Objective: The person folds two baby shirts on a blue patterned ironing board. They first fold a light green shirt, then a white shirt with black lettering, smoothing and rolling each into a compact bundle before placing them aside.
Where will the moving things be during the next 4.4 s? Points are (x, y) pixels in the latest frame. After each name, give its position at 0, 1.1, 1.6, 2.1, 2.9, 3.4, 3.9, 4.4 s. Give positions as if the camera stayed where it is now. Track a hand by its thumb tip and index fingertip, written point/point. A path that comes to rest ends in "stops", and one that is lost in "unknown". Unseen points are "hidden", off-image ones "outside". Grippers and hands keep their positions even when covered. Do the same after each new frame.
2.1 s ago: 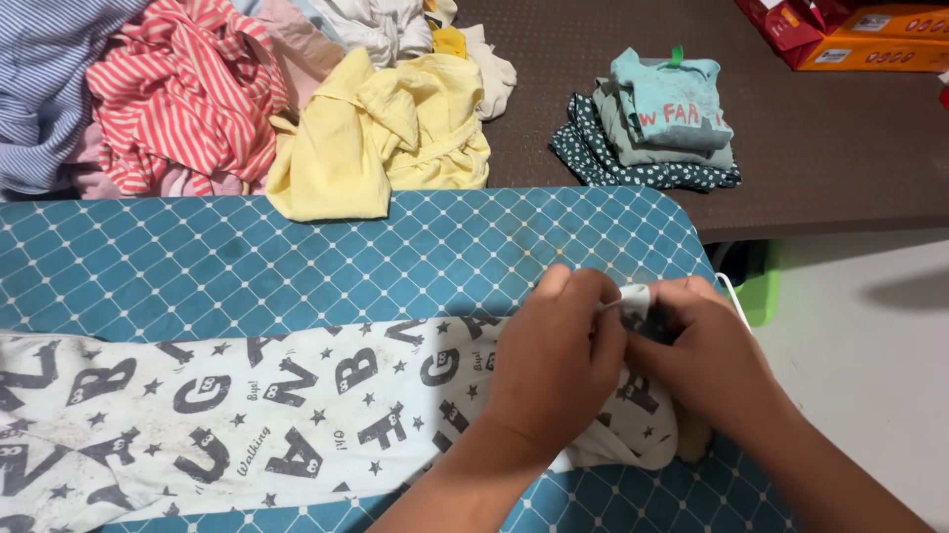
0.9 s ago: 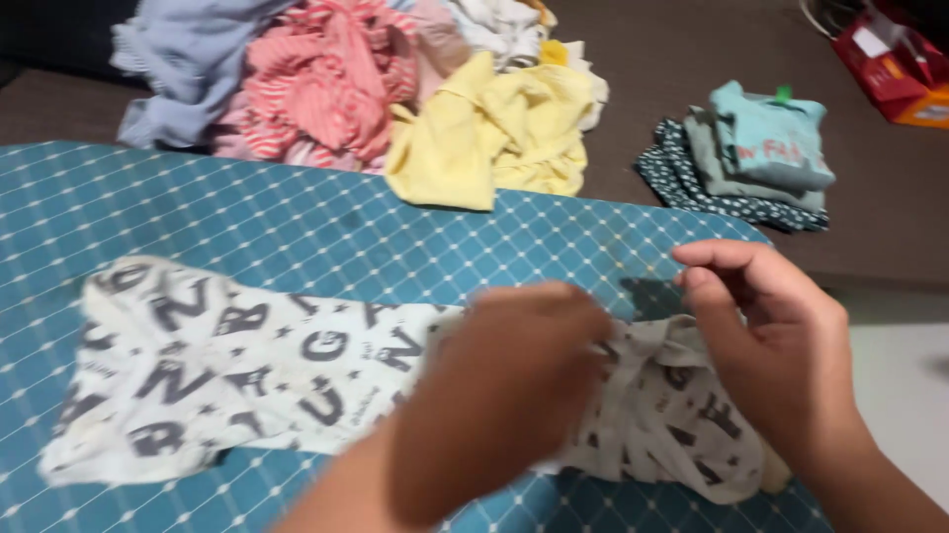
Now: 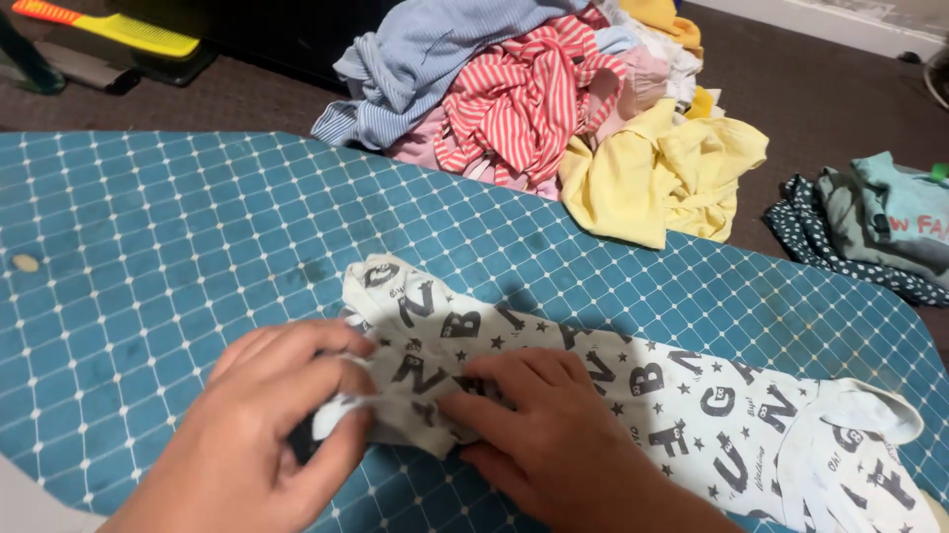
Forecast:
white baby shirt with black letters: (615, 400) (637, 411) (642, 413) (658, 418) (640, 416) (616, 426) (614, 422) (602, 418)
left hand: (363, 415)/(366, 392) (406, 294)/(401, 321) (382, 266)/(370, 292) (389, 319)/(382, 281) (455, 342)/(472, 295) (517, 368)/(509, 293) (514, 361)/(506, 288) (777, 465)/(778, 381)
right hand: (470, 465)/(449, 401) (491, 355)/(486, 356) (493, 347)/(503, 315) (513, 372)/(508, 331) (513, 381)/(517, 313) (649, 419)/(674, 349) (788, 425)/(821, 373) (928, 476)/(922, 452)

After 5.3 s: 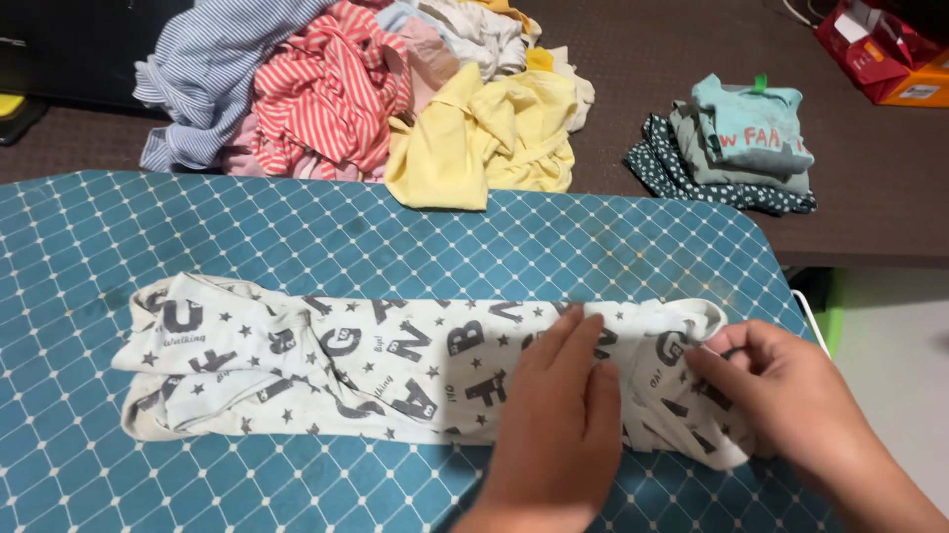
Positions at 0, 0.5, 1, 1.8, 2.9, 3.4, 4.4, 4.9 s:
white baby shirt with black letters: (430, 370) (430, 370) (415, 371) (417, 363) (348, 365) (396, 358) (347, 365) (340, 365)
left hand: (603, 368)/(592, 322) (583, 361)/(593, 334) (542, 328)/(563, 317) (428, 354)/(453, 320) (521, 378)/(528, 308) (397, 334)/(369, 257) (196, 327)/(119, 295) (227, 326)/(189, 294)
right hand: (692, 354)/(708, 363) (737, 362)/(740, 346) (675, 341)/(662, 323) (581, 312)/(572, 299) (601, 296)/(595, 267) (503, 317)/(517, 256) (396, 385)/(397, 293) (432, 330)/(445, 269)

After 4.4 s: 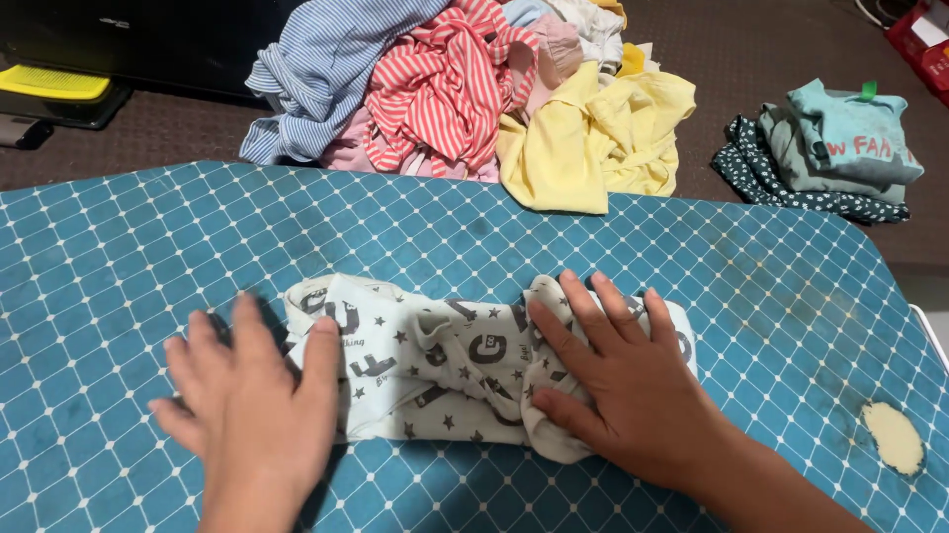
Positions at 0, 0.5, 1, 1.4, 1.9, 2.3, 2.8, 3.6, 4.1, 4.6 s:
white baby shirt with black letters: (489, 373) (487, 374) (470, 380) (474, 383) (487, 375) (551, 360) (610, 373) (561, 353) (557, 348) (558, 345)
left hand: (340, 328)/(260, 292) (376, 329)/(334, 295) (333, 327)/(322, 289) (320, 335)/(314, 325) (359, 348)/(368, 286) (503, 314)/(514, 231) (591, 283)/(591, 202) (504, 380)/(493, 364) (519, 382)/(503, 373) (521, 378)/(505, 375)
right hand: (539, 396)/(537, 303) (573, 342)/(585, 281) (566, 320)/(587, 272) (550, 354)/(552, 310) (529, 373)/(535, 301) (662, 324)/(647, 292) (760, 382)/(743, 398) (691, 309)/(684, 309) (656, 383)/(654, 391) (669, 371)/(660, 384)

